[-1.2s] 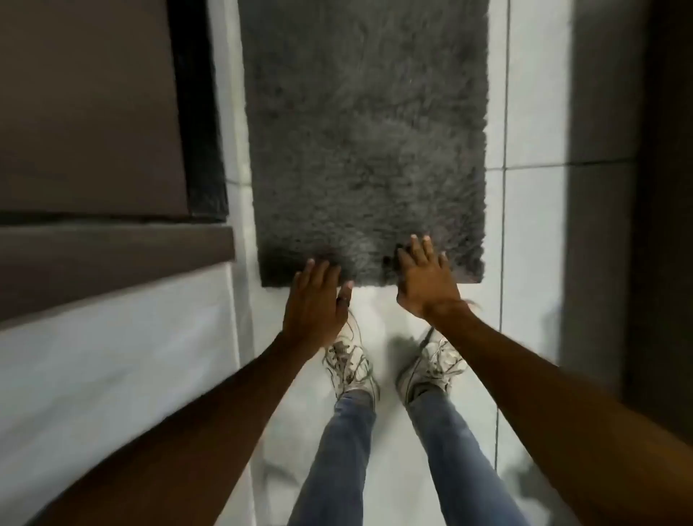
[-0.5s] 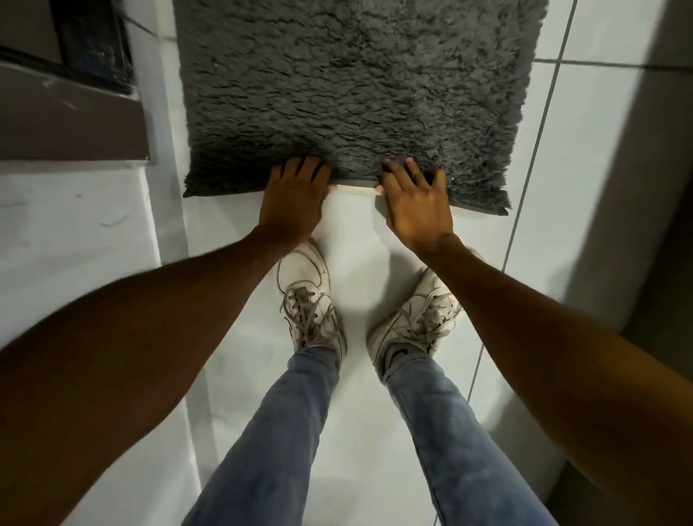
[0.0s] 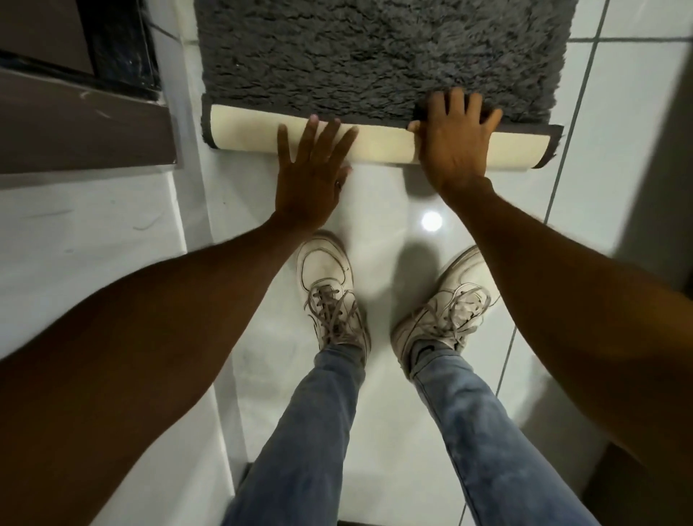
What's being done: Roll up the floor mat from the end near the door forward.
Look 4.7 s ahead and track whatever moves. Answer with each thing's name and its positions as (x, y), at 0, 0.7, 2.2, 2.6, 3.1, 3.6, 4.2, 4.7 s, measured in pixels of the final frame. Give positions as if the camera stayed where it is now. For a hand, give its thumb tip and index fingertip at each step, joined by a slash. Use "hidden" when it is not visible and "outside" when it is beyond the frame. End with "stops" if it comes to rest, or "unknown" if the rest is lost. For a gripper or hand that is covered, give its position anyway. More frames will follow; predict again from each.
gray shaggy floor mat with cream backing: (381, 87) (393, 76) (404, 84) (401, 59) (412, 60) (414, 9) (425, 65) (433, 22)
left hand: (346, 165)/(347, 128) (361, 146)/(332, 130) (379, 150)/(373, 110) (384, 133)/(367, 85) (388, 124)/(390, 86) (384, 58)/(376, 22) (398, 174)/(395, 122) (406, 98)/(397, 50)
right hand: (420, 116)/(438, 106) (430, 148)/(451, 135) (398, 175)/(424, 122) (407, 130)/(429, 92) (419, 150)/(438, 101) (425, 114)/(428, 31) (436, 161)/(442, 100) (434, 144)/(454, 46)

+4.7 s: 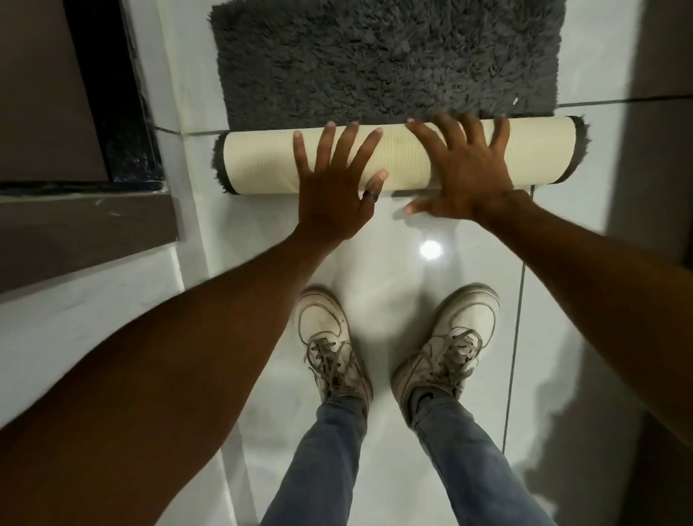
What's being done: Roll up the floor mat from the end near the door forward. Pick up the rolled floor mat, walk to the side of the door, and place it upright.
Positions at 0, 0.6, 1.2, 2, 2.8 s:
gray shaggy floor mat with cream backing: (396, 108) (401, 168) (411, 128) outside hidden
left hand: (379, 173)/(367, 134) (396, 246)/(377, 200) (407, 164)/(374, 106) (388, 77)/outside unknown
right hand: (409, 207)/(416, 127) (429, 221)/(417, 170) (433, 138)/(467, 169) outside unknown

